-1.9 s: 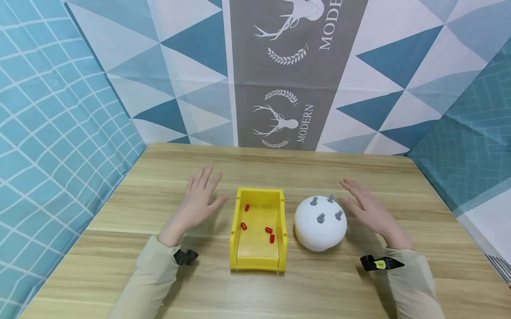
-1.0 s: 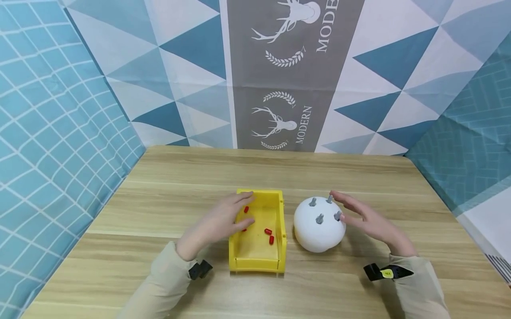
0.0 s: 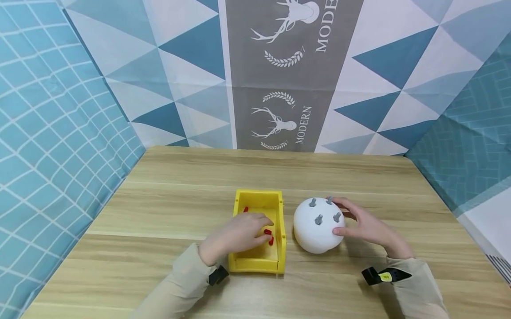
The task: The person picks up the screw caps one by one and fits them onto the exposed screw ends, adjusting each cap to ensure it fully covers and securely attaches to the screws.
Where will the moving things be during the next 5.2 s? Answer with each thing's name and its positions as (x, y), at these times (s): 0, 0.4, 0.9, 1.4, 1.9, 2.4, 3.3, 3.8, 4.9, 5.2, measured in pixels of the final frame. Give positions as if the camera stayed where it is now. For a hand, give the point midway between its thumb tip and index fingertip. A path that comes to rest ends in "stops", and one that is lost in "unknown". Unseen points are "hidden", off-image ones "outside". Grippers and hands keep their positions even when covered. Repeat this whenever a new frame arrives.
left hand: (268, 234) (268, 242) (265, 245) (263, 240) (265, 239) (266, 237) (256, 234) (262, 224) (290, 203) (298, 197)

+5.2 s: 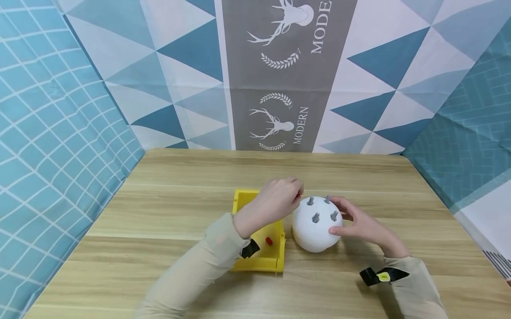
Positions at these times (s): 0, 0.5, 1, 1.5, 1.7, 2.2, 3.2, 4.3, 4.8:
small red screw cap: hidden (305, 192) (315, 192) (322, 192) (326, 193) (327, 194) (328, 196) stops
left hand: (295, 196) (303, 194) (314, 194) (321, 194) (324, 195) (327, 195) (329, 197) (329, 197) (325, 196)

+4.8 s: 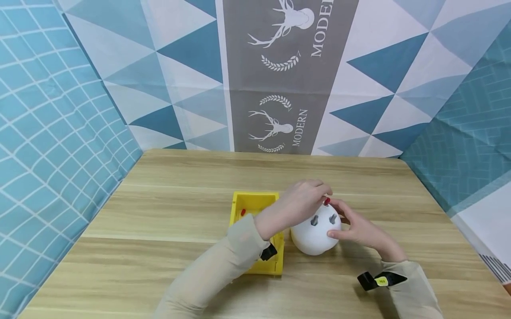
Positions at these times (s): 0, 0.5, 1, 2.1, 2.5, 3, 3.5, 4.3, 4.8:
left hand: (324, 198) (303, 196) (283, 198) (266, 227) (265, 236) (260, 246) (260, 249) (261, 250) (265, 252)

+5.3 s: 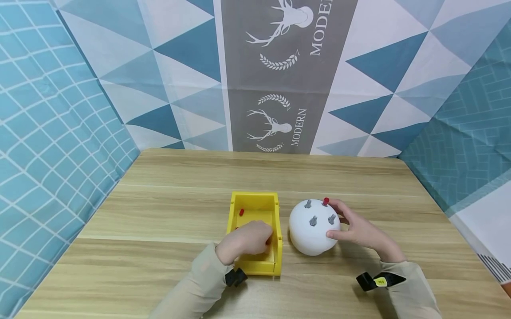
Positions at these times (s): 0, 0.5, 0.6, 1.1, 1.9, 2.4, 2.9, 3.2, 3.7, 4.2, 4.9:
small red screw cap: (267, 242) (267, 239) (267, 238) hidden hidden (282, 204) (294, 204) (297, 201) (305, 196) stops
left hand: (260, 248) (258, 244) (257, 243) (260, 231) (271, 218) (282, 209) (291, 206) (294, 205) (304, 201) (307, 199) (308, 201)

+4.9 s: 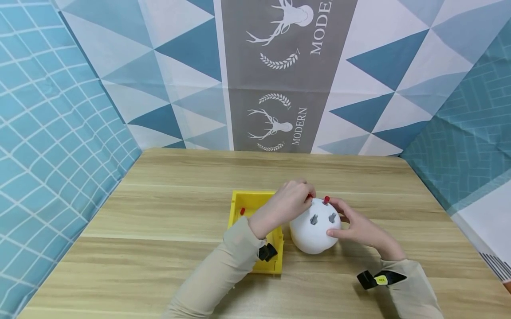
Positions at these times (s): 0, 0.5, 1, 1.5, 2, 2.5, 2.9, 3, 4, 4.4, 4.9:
left hand: (309, 200) (308, 200) (308, 200) (309, 200) (309, 201) (310, 201) (302, 202) (301, 202) (274, 208) (258, 224) (247, 230)

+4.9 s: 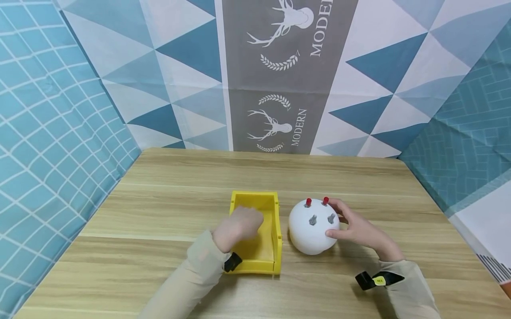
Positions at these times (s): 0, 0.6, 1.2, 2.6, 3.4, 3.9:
left hand: (247, 230) (243, 238) (244, 237) (249, 241) (250, 235) (250, 229)

